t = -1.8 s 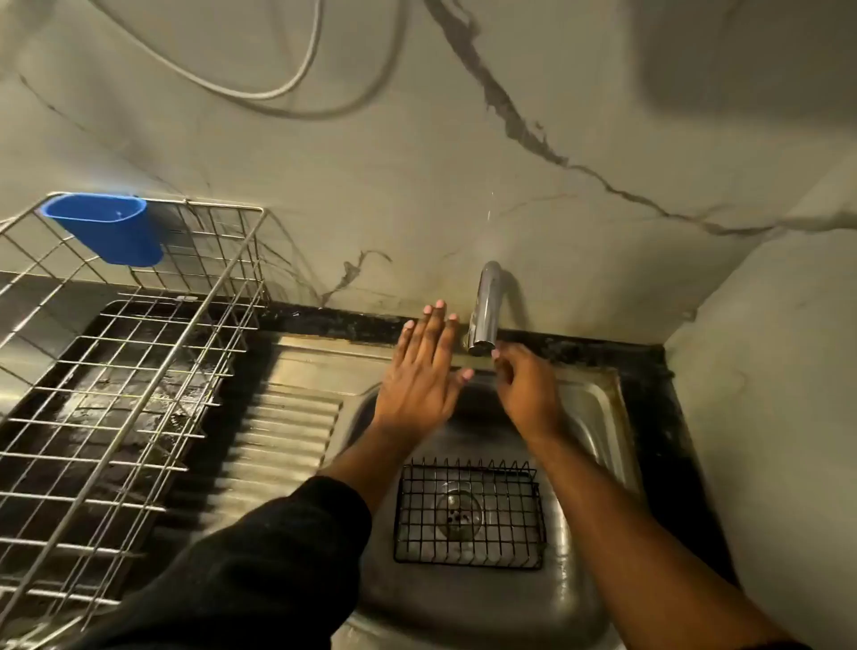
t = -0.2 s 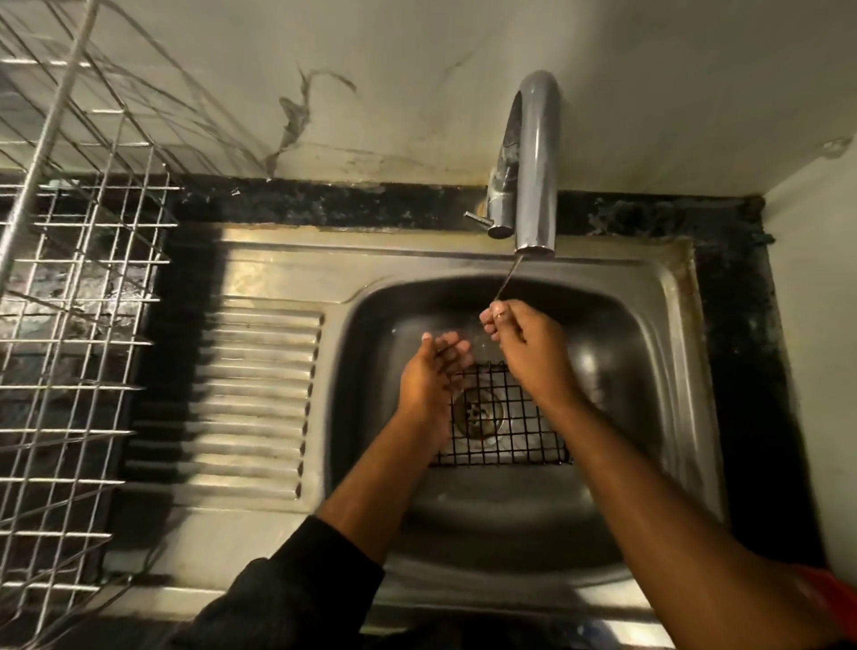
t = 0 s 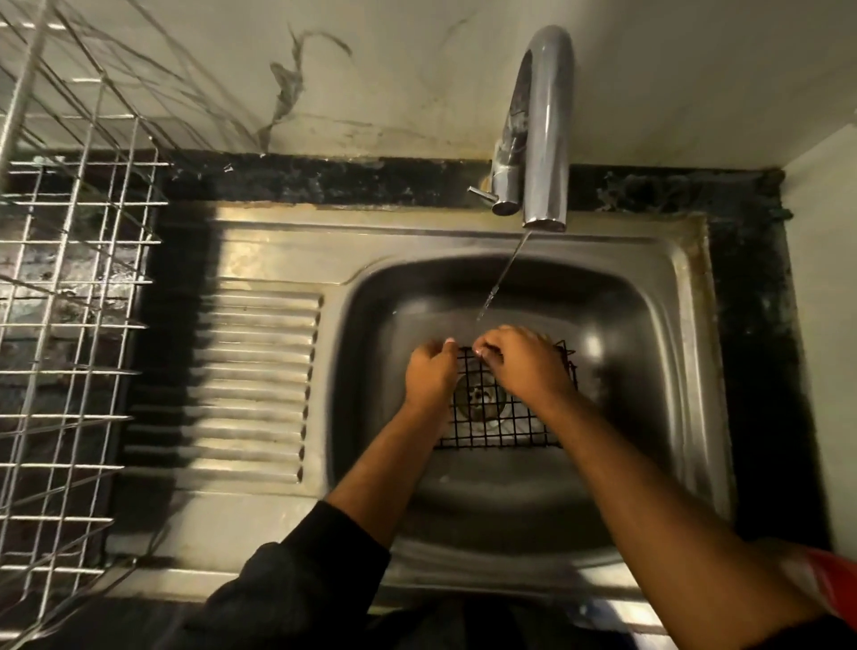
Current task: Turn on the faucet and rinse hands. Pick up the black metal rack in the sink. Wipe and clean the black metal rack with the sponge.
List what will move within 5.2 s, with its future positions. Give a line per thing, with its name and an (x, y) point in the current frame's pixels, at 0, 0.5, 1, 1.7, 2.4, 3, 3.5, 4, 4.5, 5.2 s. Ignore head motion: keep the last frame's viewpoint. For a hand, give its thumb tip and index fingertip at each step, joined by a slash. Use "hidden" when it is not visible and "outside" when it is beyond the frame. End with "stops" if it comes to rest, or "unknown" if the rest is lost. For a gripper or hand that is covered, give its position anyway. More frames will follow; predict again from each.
black wire basket rack: (503, 402) (501, 399) (533, 368) (521, 368) (472, 383) (573, 432) (689, 513) (694, 532) (682, 549) (585, 510)
pale green sponge: hidden hidden (799, 585) (799, 585) (799, 585) (799, 585) (799, 585) (799, 585) (848, 571) (613, 487)
left hand: (450, 339)/(459, 344) (478, 354)/(466, 331) (479, 360)/(492, 337) (452, 276)/(463, 328) (434, 281)/(463, 330) (564, 347)/(586, 372) (713, 442)/(724, 471) (728, 473)/(722, 482) (708, 462)/(718, 507) (537, 384)/(566, 407)
right hand: (479, 353)/(475, 346) (483, 379)/(474, 354) (521, 352)/(523, 357) (563, 310)/(558, 307) (524, 237)/(491, 250) (670, 366)/(643, 368) outside/(834, 584) outside/(848, 604) outside (659, 605)/(629, 574)

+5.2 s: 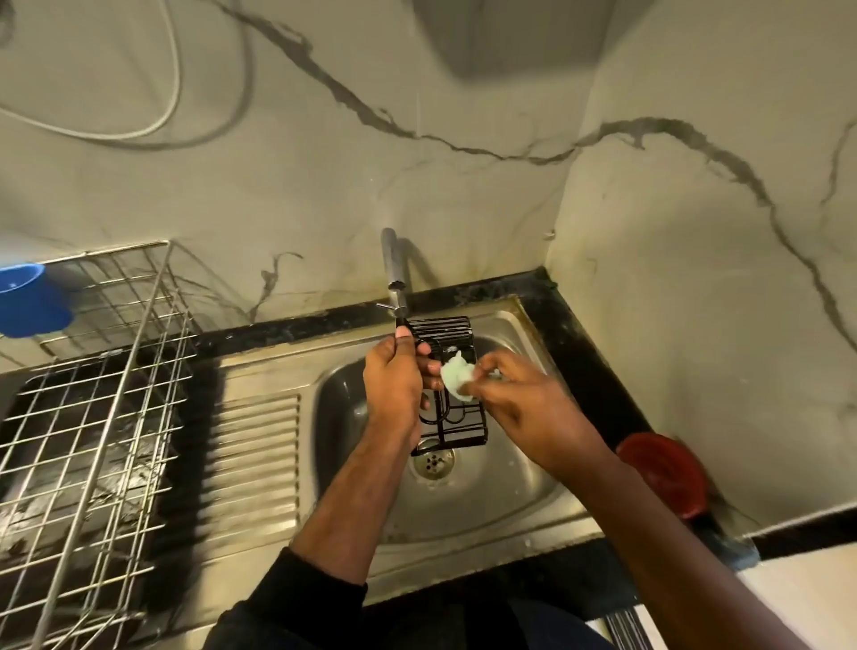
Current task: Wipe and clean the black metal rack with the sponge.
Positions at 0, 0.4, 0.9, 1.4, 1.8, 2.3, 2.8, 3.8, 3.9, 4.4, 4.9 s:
black wire basket rack: (446, 385) (420, 386) (425, 389) (399, 364) (400, 353) (398, 364) (443, 401) (425, 412) (422, 415) (421, 396) (432, 402)
pale green sponge: (458, 375) (459, 341) (473, 323) (447, 323) (460, 312) (496, 327) (500, 297) (446, 334) (420, 352) (473, 336) (481, 316)
left hand: (404, 330)/(426, 347) (340, 328)/(370, 353) (313, 333)/(342, 369) (287, 339)/(309, 368) (285, 337)/(307, 365) (281, 347)/(305, 376) (362, 327)/(374, 390) (403, 332)/(376, 402) (398, 328)/(373, 396) (364, 328)/(347, 393) (370, 333)/(352, 399)
right hand: (482, 403)/(462, 390) (470, 342)/(457, 304) (494, 327)/(482, 301) (484, 345)/(459, 323) (462, 327)/(453, 306) (507, 344)/(492, 326) (499, 287)/(491, 263) (459, 329)/(440, 317) (439, 354)/(415, 332) (501, 340)/(471, 321) (491, 320)/(480, 306)

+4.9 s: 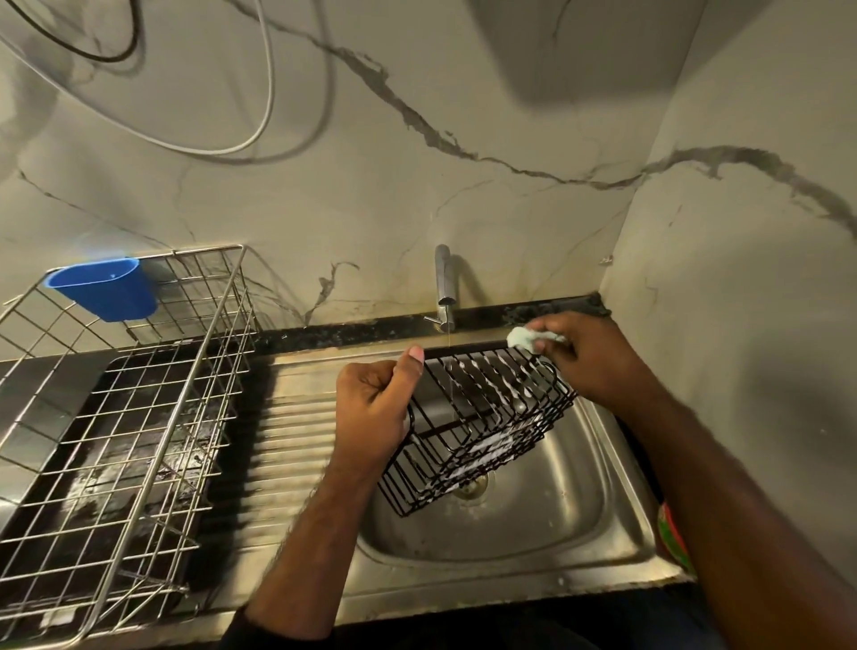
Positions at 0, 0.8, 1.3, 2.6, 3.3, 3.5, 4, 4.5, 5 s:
black wire basket rack: (473, 422) (476, 410) (462, 396) (495, 431) (446, 406) (437, 395) (436, 392) (420, 394) (421, 394)
pale green sponge: (528, 339) (552, 337) (578, 377) (461, 315) (459, 357) (492, 363) (410, 382) (437, 372) (504, 352)
left hand: (417, 347)/(396, 410) (412, 339)/(384, 402) (361, 340)/(374, 387) (468, 369)/(473, 367) (391, 341)/(395, 350) (359, 352)/(367, 356) (357, 368)/(366, 369) (344, 388)/(347, 383) (329, 406)/(329, 392)
right hand: (538, 344)/(528, 329) (567, 340)/(558, 330) (576, 385)/(568, 367) (479, 309)/(478, 292) (493, 389)/(459, 365) (516, 390)/(490, 366) (451, 405)/(407, 383) (480, 383)/(438, 364) (515, 365)/(508, 344)

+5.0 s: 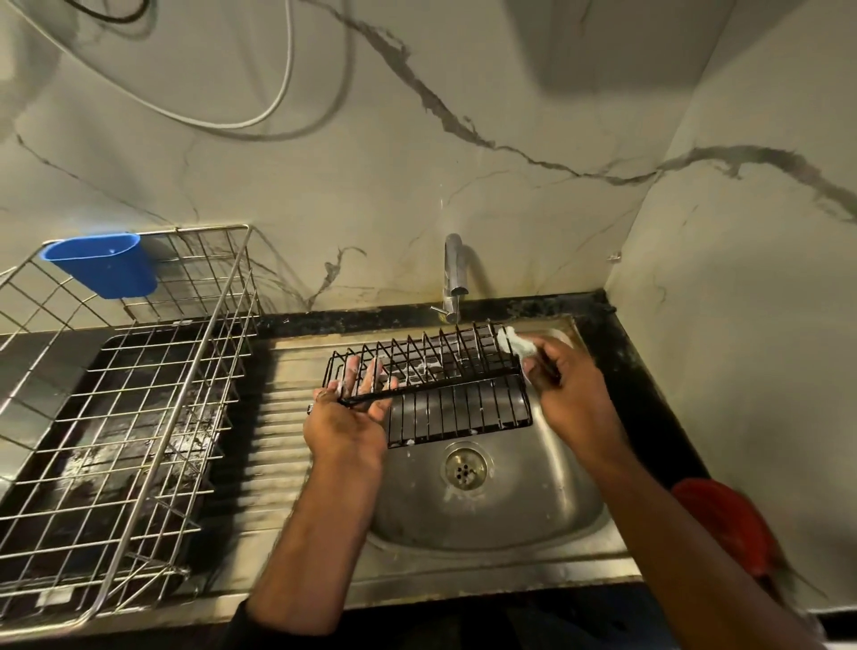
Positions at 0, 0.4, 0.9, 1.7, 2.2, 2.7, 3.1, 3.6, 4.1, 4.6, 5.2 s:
black wire basket rack: (431, 383) (434, 380) (430, 389) (453, 386) (472, 408) (468, 408) (464, 404) (460, 391) (458, 379) (455, 388) (446, 404)
pale green sponge: (518, 344) (507, 338) (494, 387) (546, 365) (515, 372) (492, 352) (499, 376) (515, 374) (523, 360) (532, 374) (481, 368)
left hand: (338, 392)/(338, 378) (340, 402)/(356, 377) (339, 405)/(346, 393) (343, 383)/(374, 367) (442, 371)/(456, 363) (412, 349)/(442, 346) (404, 345)/(423, 340) (376, 353)/(397, 354) (373, 356)/(406, 354) (357, 343)/(389, 388) (387, 343)/(410, 388)
right hand: (529, 358)/(522, 336) (520, 350)/(509, 325) (528, 395)/(484, 376) (539, 368)/(530, 358) (519, 376)/(515, 359) (516, 367)/(506, 339) (525, 373)/(502, 351) (522, 374)/(516, 359) (523, 359)/(519, 339) (541, 370)/(528, 350) (482, 369)/(466, 349)

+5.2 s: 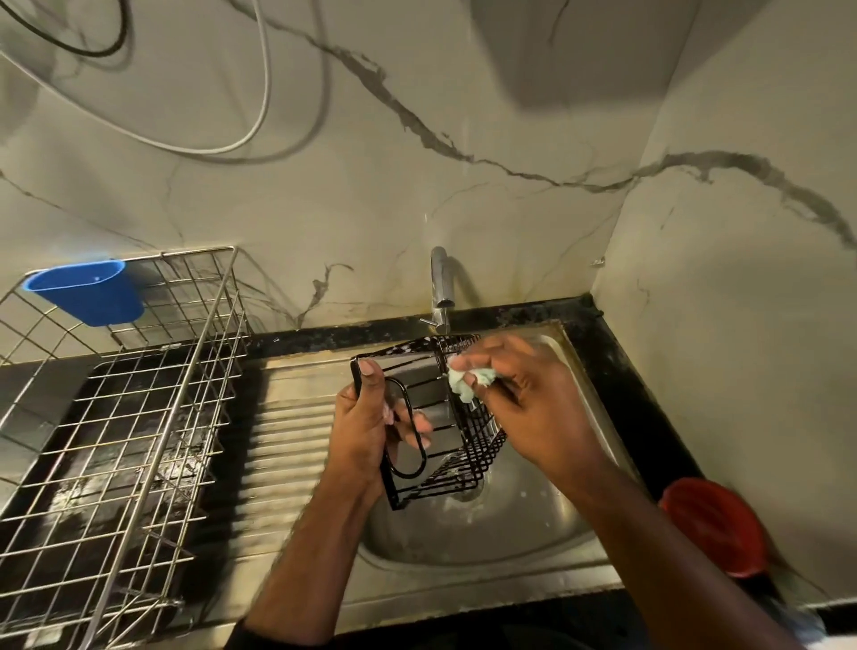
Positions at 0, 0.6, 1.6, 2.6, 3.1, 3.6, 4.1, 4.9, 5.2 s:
black wire basket rack: (435, 418) (433, 440) (445, 426) (440, 466) (468, 451) (494, 486) (509, 460) (515, 476) (522, 463)
pale green sponge: (469, 381) (535, 341) (507, 431) (499, 426) (551, 390) (509, 427) (550, 395) (552, 418) (602, 404)
left hand: (374, 360)/(399, 404) (491, 459)/(440, 459) (398, 478)/(421, 466) (437, 377)/(425, 431) (407, 367)/(414, 395) (494, 392)/(485, 447) (450, 362)/(449, 399) (475, 363)/(467, 413) (487, 375)/(461, 435)
right hand: (470, 382)/(453, 362) (548, 328)/(538, 314) (506, 445)/(492, 437) (486, 434)/(477, 420) (525, 382)/(542, 413) (480, 433)/(489, 439) (529, 381)/(528, 412) (529, 416)/(536, 419) (560, 405)/(585, 423)

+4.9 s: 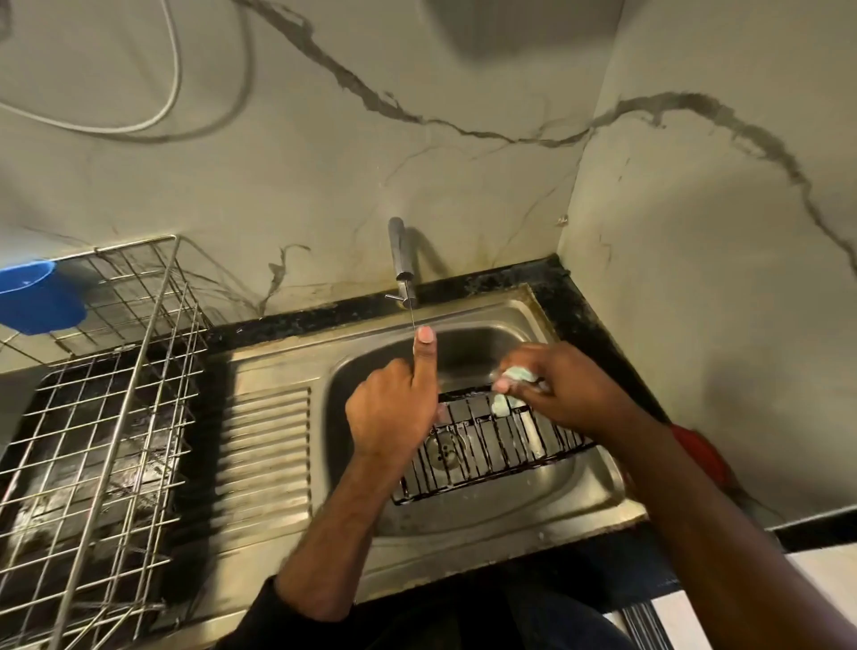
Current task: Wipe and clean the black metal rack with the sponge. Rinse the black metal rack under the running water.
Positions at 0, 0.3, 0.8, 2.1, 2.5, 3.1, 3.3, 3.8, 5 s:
black wire basket rack: (482, 442) (489, 429) (501, 444) (436, 418) (408, 397) (415, 393) (409, 397) (411, 391) (419, 386)
pale green sponge: (514, 382) (563, 363) (562, 354) (654, 443) (654, 443) hidden hidden hidden hidden
left hand: (430, 334)/(432, 385) (445, 345)/(429, 408) (503, 356)/(501, 413) (438, 375)/(425, 414) (394, 364)/(392, 410) (402, 367)/(409, 390) (412, 369)/(419, 386) (404, 362)/(420, 373) (391, 361)/(405, 372)
right hand: (491, 382)/(501, 384) (522, 368)/(549, 382) (530, 347)/(540, 358) (488, 365)/(486, 359) (418, 293)/(405, 300) (391, 299)/(383, 298) (385, 298)/(384, 300) (399, 294)/(402, 289) (415, 282)/(401, 290)

